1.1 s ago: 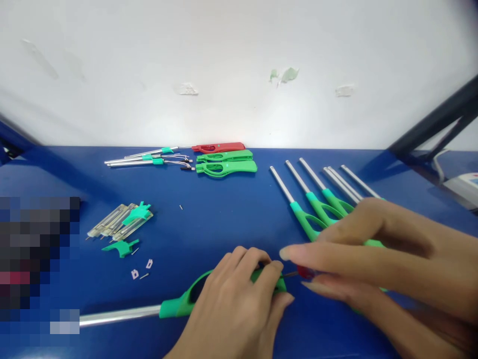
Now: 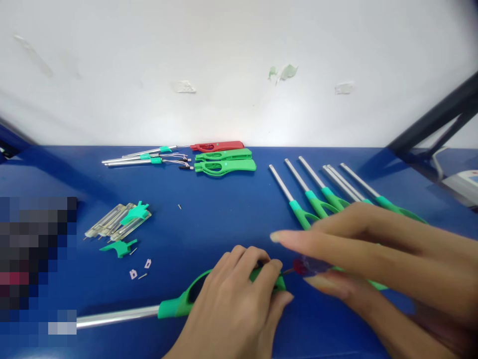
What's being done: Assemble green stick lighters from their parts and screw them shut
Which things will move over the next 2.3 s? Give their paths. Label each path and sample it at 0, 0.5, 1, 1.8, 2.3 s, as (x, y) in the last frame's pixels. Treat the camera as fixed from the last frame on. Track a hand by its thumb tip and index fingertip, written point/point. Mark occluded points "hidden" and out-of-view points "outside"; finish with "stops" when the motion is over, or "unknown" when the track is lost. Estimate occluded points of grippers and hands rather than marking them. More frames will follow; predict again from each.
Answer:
right hand: (309, 278)/(273, 229) (326, 261)/(284, 245) (313, 264)/(294, 261) (320, 264)/(283, 258) (317, 255)/(277, 241)

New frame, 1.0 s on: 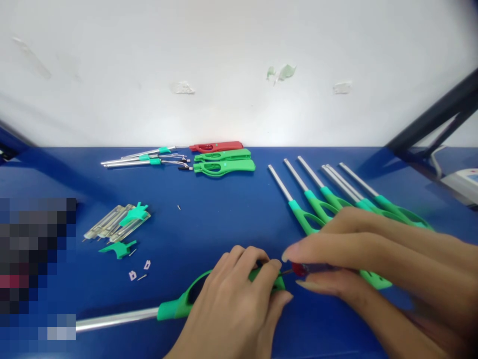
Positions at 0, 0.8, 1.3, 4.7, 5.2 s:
green stick lighter with metal tube: (181, 305) (181, 305) (180, 306) (292, 231) (292, 231)
red and blue screwdriver: (306, 269) (301, 265) (297, 265) hidden hidden
green lighter casing half: (226, 167) (226, 167) (226, 167) (237, 156) (232, 182)
left hand: (277, 285)/(282, 272) (278, 287)/(283, 267) (278, 288)/(282, 270) (226, 186)/(225, 171) (219, 205)/(216, 192)
right hand: (311, 264)/(293, 261) (318, 264)/(281, 259) (315, 255)/(276, 242) unknown

